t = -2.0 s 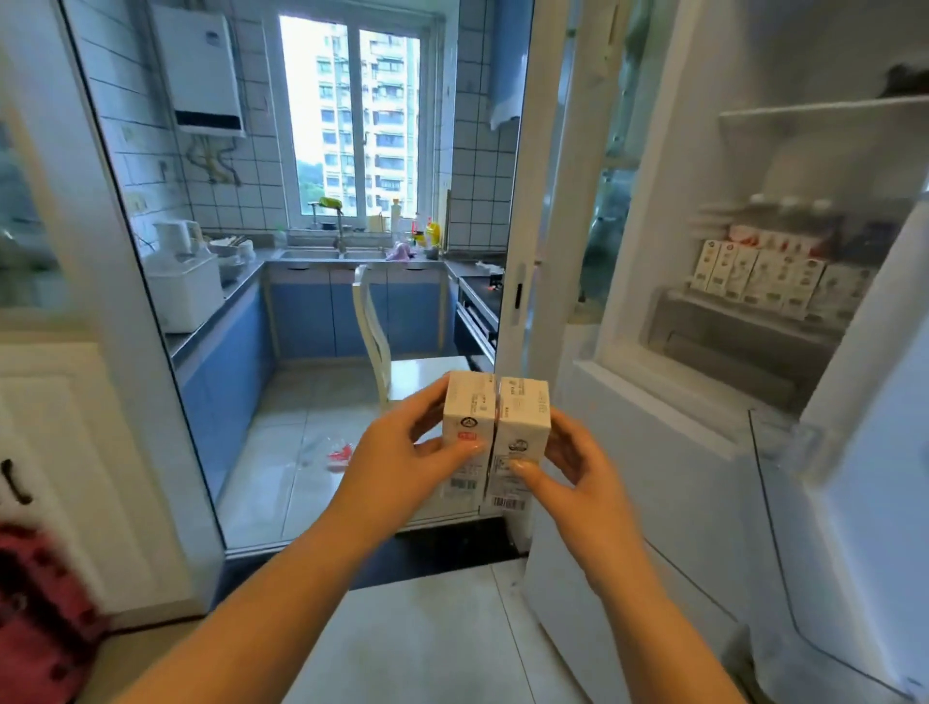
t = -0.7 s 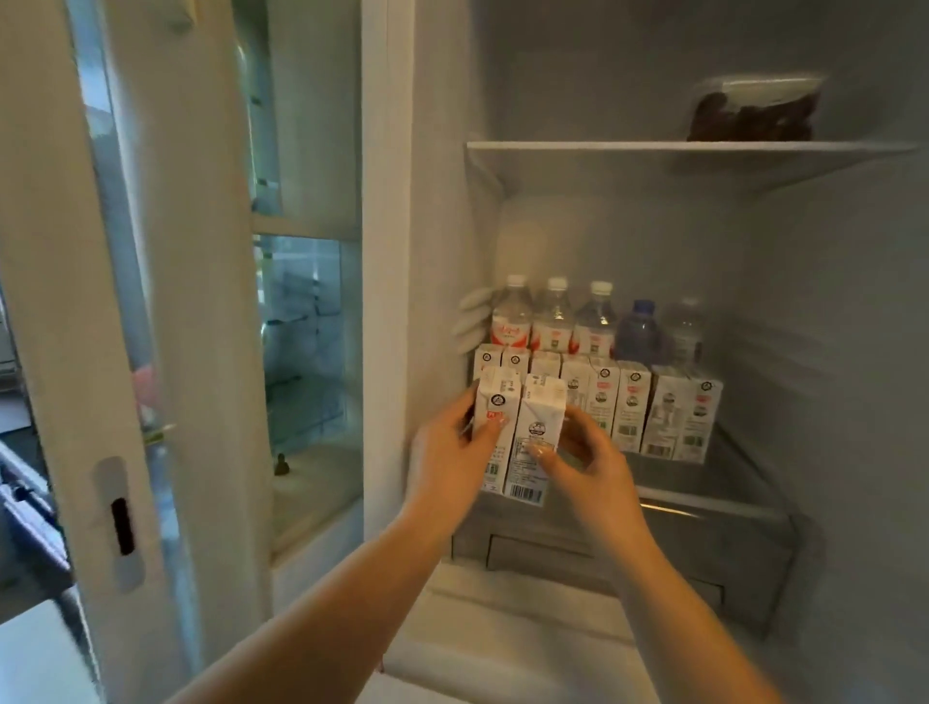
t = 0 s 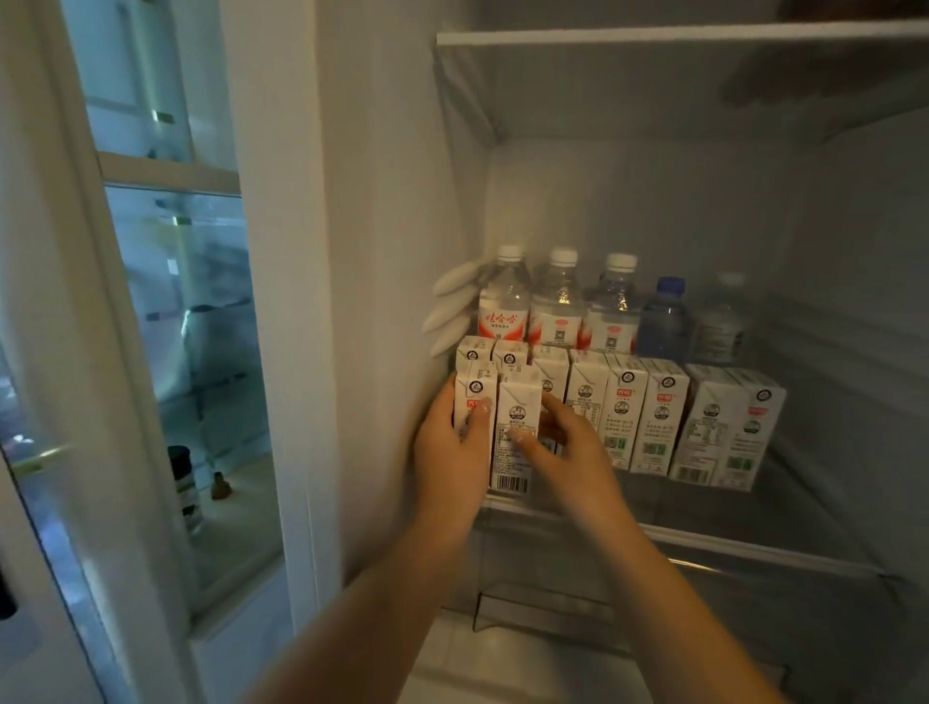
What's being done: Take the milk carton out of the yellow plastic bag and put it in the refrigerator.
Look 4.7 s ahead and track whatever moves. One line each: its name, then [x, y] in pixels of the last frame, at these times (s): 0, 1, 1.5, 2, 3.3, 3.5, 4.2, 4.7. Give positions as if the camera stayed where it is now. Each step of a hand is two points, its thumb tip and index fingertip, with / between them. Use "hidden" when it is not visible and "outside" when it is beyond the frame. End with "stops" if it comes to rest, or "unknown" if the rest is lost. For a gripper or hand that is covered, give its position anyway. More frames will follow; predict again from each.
white milk carton: [473, 417] [460, 401] [461, 401] [435, 438] hidden hidden hidden hidden
white milk carton: [515, 431] [499, 407] [498, 412] [479, 447] hidden hidden hidden hidden
left hand: [482, 402]/[478, 373] [493, 442]/[452, 383] [515, 450]/[466, 387] outside/[536, 578] unknown
right hand: [507, 434]/[521, 393] [482, 444]/[502, 380] [503, 446]/[501, 397] outside/[646, 598] unknown

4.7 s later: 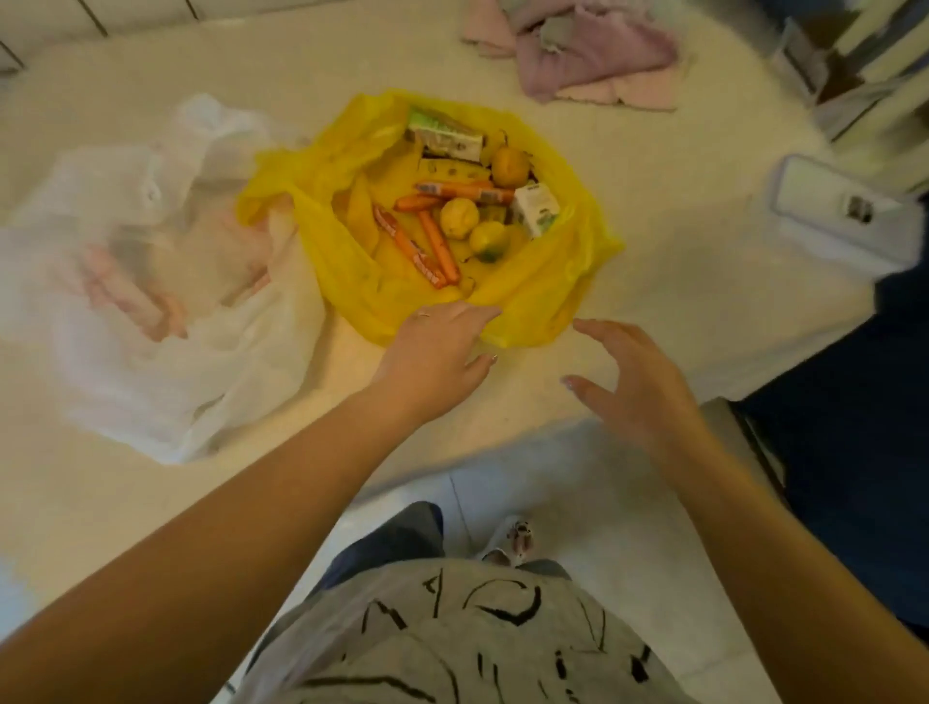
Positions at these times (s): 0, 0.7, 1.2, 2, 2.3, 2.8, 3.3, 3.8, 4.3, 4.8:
white milk carton: [537, 209] [537, 209] [539, 212] [540, 234] [545, 236] [510, 172] [410, 179] [407, 96] [410, 90] [426, 108]
white milk carton: [446, 136] [446, 136] [446, 136] [446, 136] [446, 136] [446, 136] [446, 136] [446, 136] [454, 134] [458, 120]
left hand: [494, 351]/[497, 303] [515, 220]/[508, 186] [580, 231]/[569, 234] [616, 286]/[601, 273] [609, 294]/[578, 255] [564, 205]/[499, 173] [437, 181]/[387, 143] [421, 111]/[381, 72] [419, 106]/[383, 66] [436, 120]/[399, 84]
right hand: [564, 375]/[572, 316] [552, 199]/[527, 161] [562, 212]/[544, 210] [570, 233]/[533, 230] [563, 232]/[522, 233] [539, 192]/[504, 149] [432, 207]/[398, 161] [452, 160]/[427, 134] [469, 163]/[438, 114] [463, 136]/[450, 103]

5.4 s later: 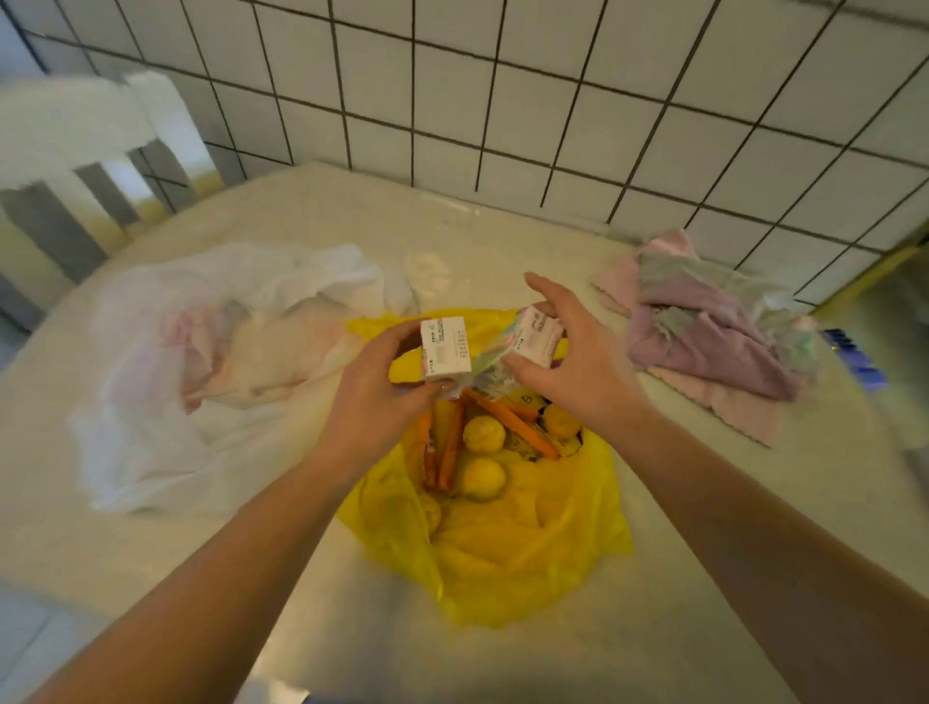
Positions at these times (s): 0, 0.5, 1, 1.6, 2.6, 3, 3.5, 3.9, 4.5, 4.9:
white milk carton: [446, 353] [40, 697] hidden hidden outside outside outside outside outside outside
white milk carton: [520, 348] [200, 576] outside hidden outside outside outside outside outside outside
left hand: [450, 382]/[435, 319] [134, 675]/[31, 609] unknown
right hand: [505, 356]/[523, 272] [204, 588]/[193, 502] outside unknown

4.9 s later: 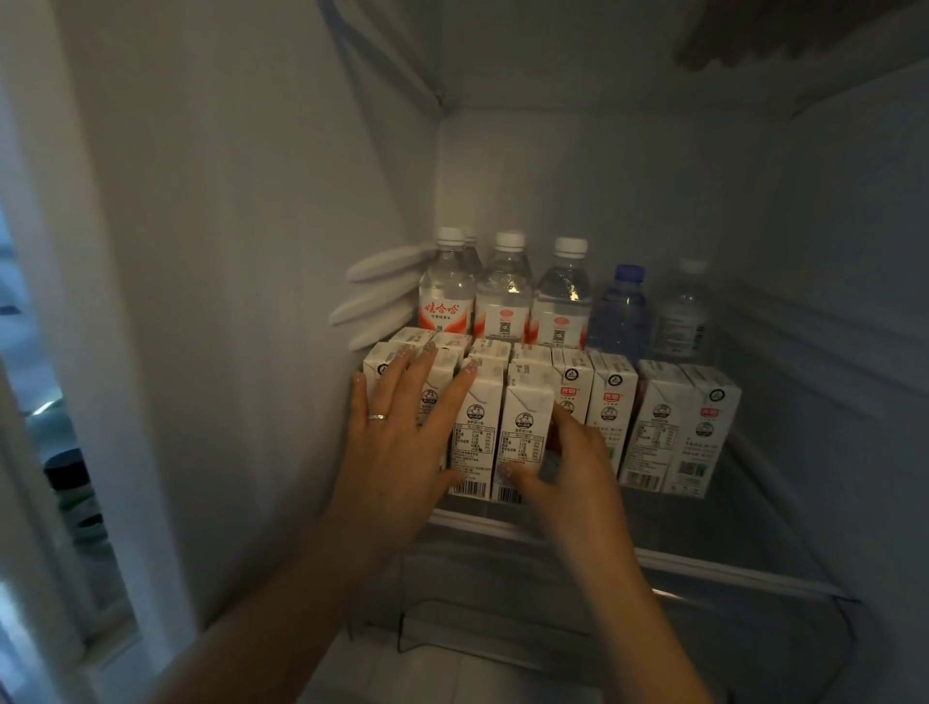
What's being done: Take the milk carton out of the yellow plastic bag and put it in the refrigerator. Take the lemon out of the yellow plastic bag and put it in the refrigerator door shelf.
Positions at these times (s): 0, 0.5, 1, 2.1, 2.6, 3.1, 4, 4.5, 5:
left hand: [456, 491]/[456, 367] [456, 475]/[455, 361] outside/[518, 610] unknown
right hand: [499, 467]/[534, 394] [491, 465]/[526, 393] outside/[599, 614] unknown

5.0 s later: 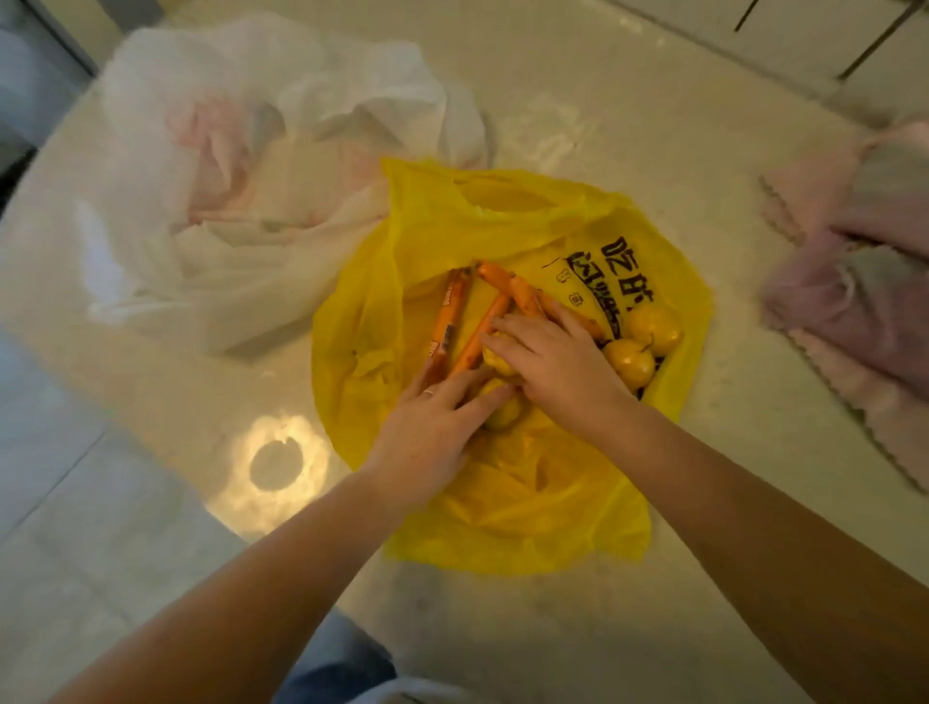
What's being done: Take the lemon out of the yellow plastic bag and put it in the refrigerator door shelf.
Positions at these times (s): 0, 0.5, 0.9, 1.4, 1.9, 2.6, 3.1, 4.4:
yellow-green lemon: [501, 405] [494, 392] [251, 356] outside outside outside outside outside
yellow lemon: [502, 356] [523, 339] [338, 310] outside outside outside outside outside
left hand: [469, 445]/[507, 389] [483, 422]/[503, 369] [264, 392]/[235, 320] outside outside outside outside outside
right hand: [515, 374]/[489, 340] [524, 378]/[508, 311] [343, 353]/[310, 262] outside outside outside outside outside

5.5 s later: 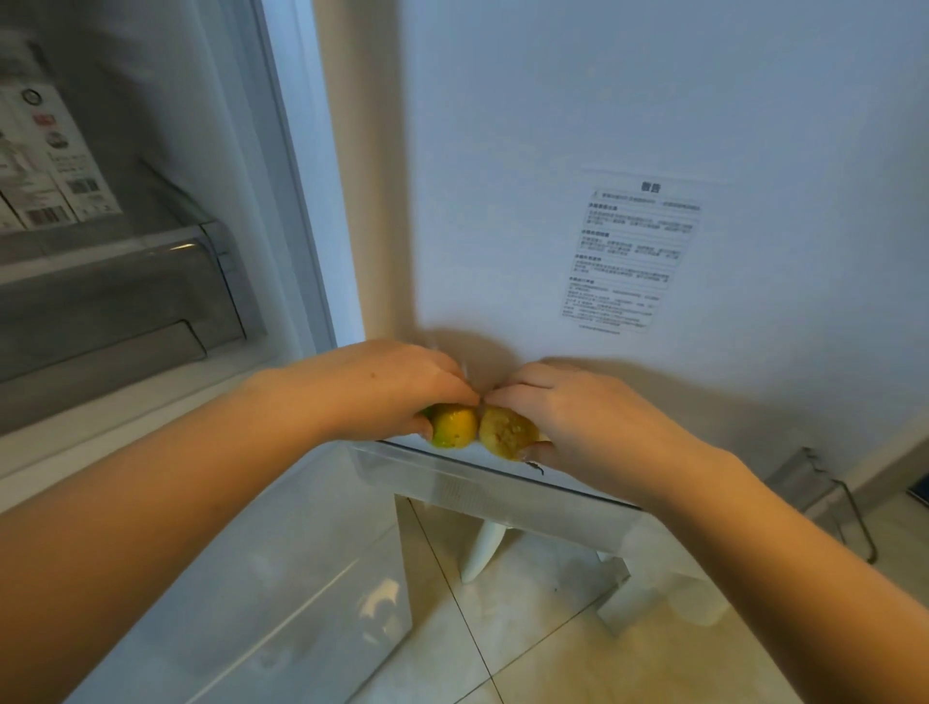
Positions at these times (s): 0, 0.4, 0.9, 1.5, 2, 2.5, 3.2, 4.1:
left hand: [445, 430]/[485, 405] [470, 403]/[473, 353] [499, 640]/[477, 541] outside outside outside outside/[904, 346] [819, 292]/[788, 283]
right hand: [507, 449]/[469, 392] [519, 432]/[478, 368] [596, 618]/[575, 508] outside outside outside outside [808, 276]/[788, 272]

